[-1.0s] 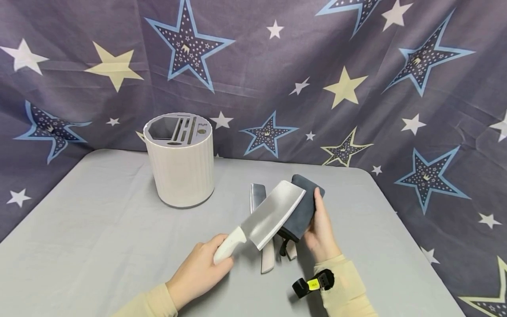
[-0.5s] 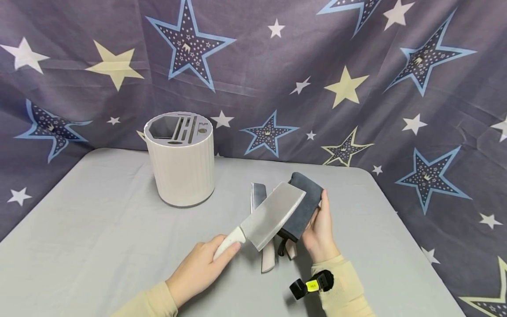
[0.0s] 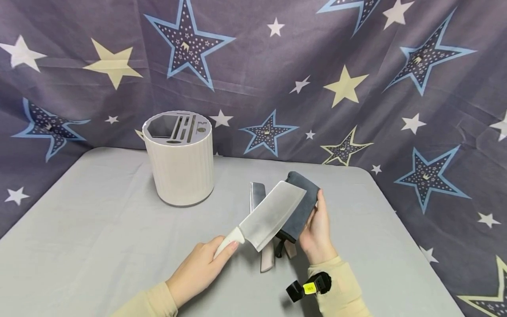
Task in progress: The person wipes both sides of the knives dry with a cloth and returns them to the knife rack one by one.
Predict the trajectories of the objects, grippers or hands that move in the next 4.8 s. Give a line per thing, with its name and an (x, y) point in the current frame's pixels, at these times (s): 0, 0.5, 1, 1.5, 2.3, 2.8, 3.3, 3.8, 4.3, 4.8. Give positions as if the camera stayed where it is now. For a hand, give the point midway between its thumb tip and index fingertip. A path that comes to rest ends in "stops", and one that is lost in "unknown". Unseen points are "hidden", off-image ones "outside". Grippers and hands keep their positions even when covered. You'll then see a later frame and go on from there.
folded dark gray cloth: (301, 210) (298, 214) (292, 222) (285, 227) (274, 237) (273, 242) (273, 241) (274, 241) stops
right hand: (304, 189) (299, 189) (294, 192) (289, 193) (274, 203) (280, 220) (268, 207) (272, 207) (275, 203) (278, 202)

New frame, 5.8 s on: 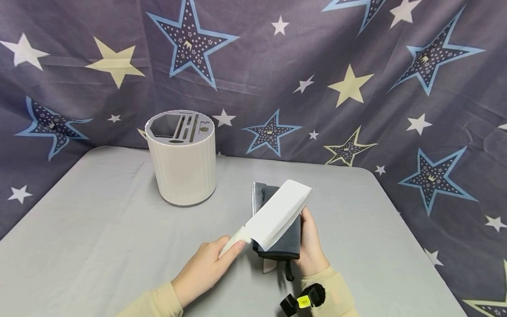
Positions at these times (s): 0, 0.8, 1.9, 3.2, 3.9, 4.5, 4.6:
white-handled cleaver: (268, 223) (268, 227) (268, 229) (263, 231) (260, 226) (253, 213) (252, 211)
folded dark gray cloth: (284, 237) (292, 232) (303, 225) (313, 215) (316, 211) (310, 212) (308, 212)
left hand: (233, 251) (232, 253) (229, 255) (225, 256) (224, 251) (222, 238) (222, 236)
right hand: (285, 202) (291, 201) (305, 197) (320, 196) (323, 194) (319, 196) (316, 198)

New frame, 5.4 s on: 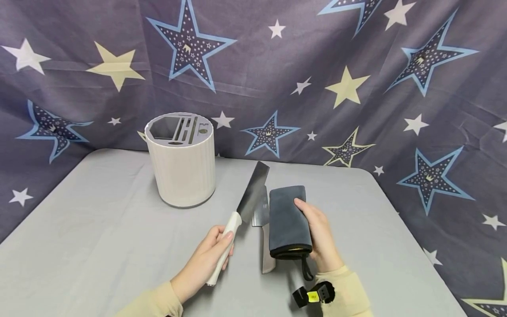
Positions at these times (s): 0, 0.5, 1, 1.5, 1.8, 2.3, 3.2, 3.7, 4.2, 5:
white-handled cleaver: (247, 203) (245, 199) (247, 193) (249, 192) (248, 192) (247, 193) (239, 190) (237, 190) (241, 190) (246, 189)
folded dark gray cloth: (289, 221) (275, 225) (264, 229) (260, 229) (260, 229) (258, 232) (250, 241) (248, 247) (253, 241) (257, 235)
left hand: (228, 232) (231, 225) (236, 221) (239, 221) (240, 220) (238, 220) (232, 215) (230, 215) (234, 218) (241, 223)
right hand: (287, 201) (273, 208) (262, 209) (257, 208) (255, 209) (253, 213) (245, 222) (242, 226) (248, 220) (255, 214)

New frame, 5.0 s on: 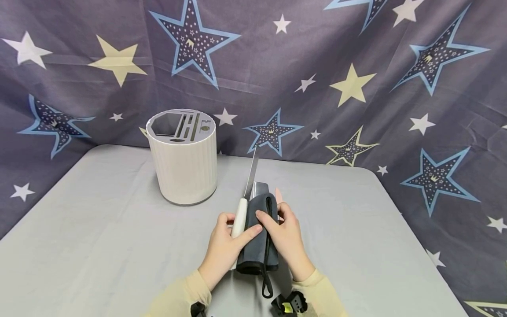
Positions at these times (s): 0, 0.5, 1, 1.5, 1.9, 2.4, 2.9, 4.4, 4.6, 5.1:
left hand: (243, 221) (241, 219) (236, 212) (229, 209) (232, 210) (236, 212) stops
right hand: (257, 213) (263, 211) (267, 210) (266, 210) (266, 211) (264, 209) (263, 206) (250, 213) (250, 214) (248, 220)

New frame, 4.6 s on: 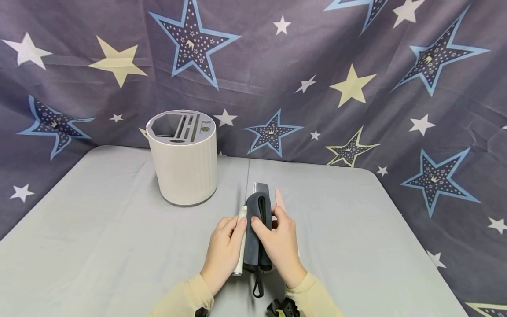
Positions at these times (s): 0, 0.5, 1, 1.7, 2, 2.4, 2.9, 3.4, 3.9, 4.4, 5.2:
white-handled cleaver: (247, 188) (243, 186) (240, 185) (236, 182) (236, 182) (238, 182) (246, 183) (255, 182) (260, 179) (258, 174) (247, 157)
folded dark gray cloth: (257, 231) (254, 236) (251, 243) (243, 253) (243, 254) (247, 249) (254, 240) (262, 234) (262, 231) stops
left hand: (239, 215) (237, 217) (234, 215) (228, 206) (228, 206) (232, 208) (239, 211) (243, 214) (242, 211) (238, 203) (219, 190)
right hand: (250, 216) (248, 221) (245, 227) (238, 236) (238, 236) (242, 229) (249, 220) (256, 213) (260, 210) (265, 210) (268, 209)

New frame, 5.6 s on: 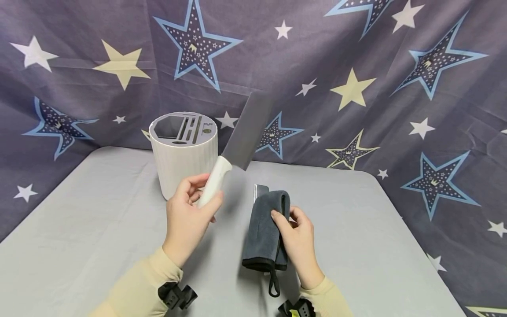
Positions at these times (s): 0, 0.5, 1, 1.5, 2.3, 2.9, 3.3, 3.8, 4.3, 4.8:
white-handled cleaver: (241, 145) (229, 126) (222, 118) (203, 105) (170, 92) (158, 84) (159, 88) (164, 96) (171, 102) (175, 109)
folded dark gray cloth: (266, 230) (266, 231) (266, 231) (266, 231) (274, 227) (276, 226) (277, 226) (283, 222) (293, 221) (294, 222)
left hand: (211, 185) (196, 165) (177, 141) (152, 119) (121, 81) (123, 44) (128, 35) (144, 42) (159, 56) (170, 77)
right hand: (268, 211) (269, 211) (268, 212) (268, 211) (275, 208) (278, 207) (279, 207) (286, 204) (296, 203) (297, 204)

